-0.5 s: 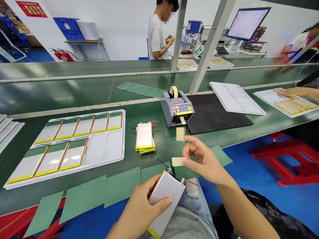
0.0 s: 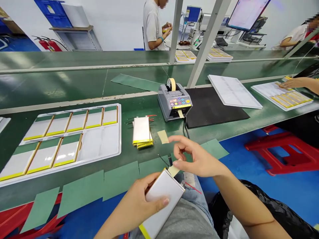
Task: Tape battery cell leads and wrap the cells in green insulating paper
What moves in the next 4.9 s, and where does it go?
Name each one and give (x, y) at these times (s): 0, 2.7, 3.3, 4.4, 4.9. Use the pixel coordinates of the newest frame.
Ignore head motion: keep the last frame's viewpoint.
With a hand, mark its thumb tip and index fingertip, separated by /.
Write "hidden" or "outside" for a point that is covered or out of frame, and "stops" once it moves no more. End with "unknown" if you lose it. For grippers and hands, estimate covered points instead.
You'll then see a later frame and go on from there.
silver battery cell pair with yellow edges: (162, 202) (164, 180) (166, 183) (158, 205) (158, 204)
beige tape piece: (173, 171) (171, 166) (173, 173) (168, 174) (167, 171)
beige tape piece: (163, 137) (166, 143) (168, 148) (184, 185) (182, 179)
left hand: (173, 198)/(173, 179) (159, 186)/(162, 170) (166, 190)/(164, 175) (163, 203)/(170, 180) (162, 198)/(166, 176)
right hand: (175, 164)/(167, 143) (172, 169)/(170, 149) (173, 178)/(170, 153) (182, 191)/(191, 178) (178, 189)/(187, 175)

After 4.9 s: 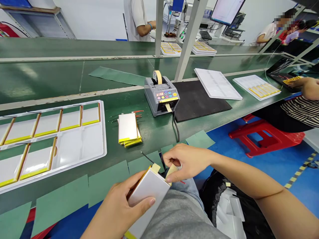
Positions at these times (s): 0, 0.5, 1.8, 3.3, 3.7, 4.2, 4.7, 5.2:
silver battery cell pair with yellow edges: (147, 202) (145, 182) (148, 186) (155, 188) (175, 176) (223, 167) (219, 150) (220, 151)
beige tape piece: (156, 168) (151, 169) (152, 179) hidden (169, 153) hidden hidden hidden
beige tape piece: (171, 173) (161, 158) (163, 170) hidden (183, 154) hidden hidden hidden
left hand: (152, 195)/(155, 173) (147, 187)/(142, 171) (150, 190)/(148, 179) (156, 193)/(156, 180) (179, 166)/(171, 161) (225, 159)/(218, 156) (218, 145)/(213, 142) (219, 145)/(215, 143)
right hand: (167, 184)/(175, 169) (163, 165)/(163, 165) (162, 176)/(165, 169) (157, 186)/(157, 168) (205, 141)/(192, 140) (222, 156)/(215, 159) (216, 139)/(213, 142) (216, 139)/(213, 143)

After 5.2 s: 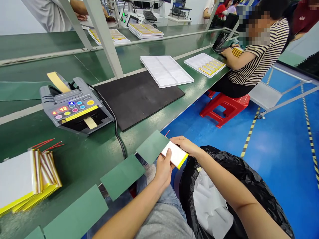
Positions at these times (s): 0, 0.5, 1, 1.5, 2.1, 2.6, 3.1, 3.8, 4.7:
silver battery cell pair with yellow edges: (175, 153) (176, 154) (199, 171) (136, 225) outside outside hidden outside outside
green insulating paper strip: (159, 141) (159, 140) (177, 145) (142, 194) outside outside outside outside outside
left hand: (171, 148)/(170, 145) (168, 146)/(171, 145) (182, 154)/(187, 155) (140, 219)/(138, 197) outside outside unknown
right hand: (170, 141)/(169, 146) (167, 141)/(172, 147) (184, 149)/(189, 158) (149, 182)/(152, 173) outside unknown

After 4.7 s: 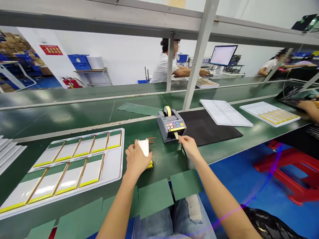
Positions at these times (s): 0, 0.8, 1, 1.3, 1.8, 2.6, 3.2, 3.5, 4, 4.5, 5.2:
silver battery cell pair with yellow edges: (144, 149) (130, 182) (141, 201) (160, 227) (164, 235) (162, 215) (165, 212) (166, 211) (167, 210) (163, 214) (157, 234)
beige tape piece: (176, 135) (193, 128) (189, 133) (166, 152) (160, 163) (179, 156) (168, 163) (169, 161) (167, 163) (172, 165) (181, 205)
beige tape piece: hidden (177, 134) (177, 145) (173, 185) (174, 191) (169, 187) (169, 197) (170, 196) (170, 195) (166, 194) (165, 198)
left hand: (151, 151)/(136, 140) (130, 175)/(134, 171) (146, 183)/(146, 178) (170, 221)/(170, 207) (173, 230)/(173, 216) (168, 217)/(165, 201) (168, 218)/(164, 191) (170, 219)/(169, 198) (168, 218)/(167, 196) (166, 217)/(163, 196) (168, 227)/(167, 200)
right hand: (178, 135)/(180, 141) (178, 135)/(188, 132) (179, 145)/(186, 137) (174, 184)/(167, 160) (172, 196)/(162, 171) (174, 187)/(175, 162) (170, 195)/(169, 171) (172, 196)/(171, 171) (173, 195)/(169, 171) (177, 188)/(176, 174) (178, 214)/(185, 196)

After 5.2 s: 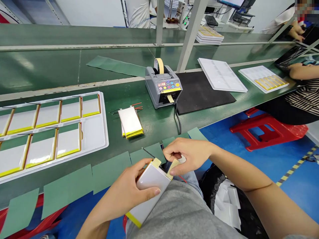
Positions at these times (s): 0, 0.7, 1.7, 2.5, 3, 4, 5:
silver battery cell pair with yellow edges: (149, 191) (148, 190) (148, 174) (153, 179) (149, 173) (166, 170) (210, 152)
beige tape piece: (173, 167) (172, 165) (163, 160) (165, 164) (163, 162) hidden hidden
beige tape piece: (157, 163) (156, 161) (152, 165) (155, 174) (153, 165) hidden hidden
left hand: (160, 187)/(159, 164) (160, 185)/(158, 164) (152, 176)/(147, 164) (155, 183)/(155, 169) (156, 175)/(150, 161) (170, 174)/(169, 161) (208, 147)/(204, 143)
right hand: (171, 177)/(178, 160) (169, 174)/(177, 160) (165, 161)/(165, 164) (165, 172)/(168, 162) (166, 161)/(162, 162) (168, 161)/(168, 149) (213, 139)/(207, 146)

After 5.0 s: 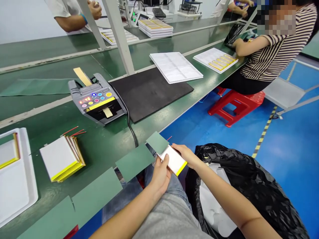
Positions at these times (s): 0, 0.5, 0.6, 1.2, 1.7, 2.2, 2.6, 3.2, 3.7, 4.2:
silver battery cell pair with yellow edges: (172, 159) (173, 156) (173, 157) (174, 158) (177, 179) (110, 205) outside outside outside outside
green insulating paper strip: (158, 142) (158, 142) (158, 142) (158, 142) (169, 146) (124, 180) (103, 229) (44, 220) outside (6, 184)
left hand: (169, 153)/(166, 149) (168, 150)/(166, 147) (168, 150)/(166, 147) (161, 149)/(166, 149) (172, 159)/(175, 158) (121, 204)/(111, 176) outside/(36, 234) outside/(20, 232) outside outside
right hand: (171, 144)/(169, 152) (170, 141)/(169, 150) (169, 141)/(169, 150) (167, 144)/(172, 151) (188, 156)/(183, 156) (116, 184)/(128, 182) outside/(100, 217) (88, 196)/(106, 191) (104, 190)/(119, 190) (106, 182)/(121, 183)

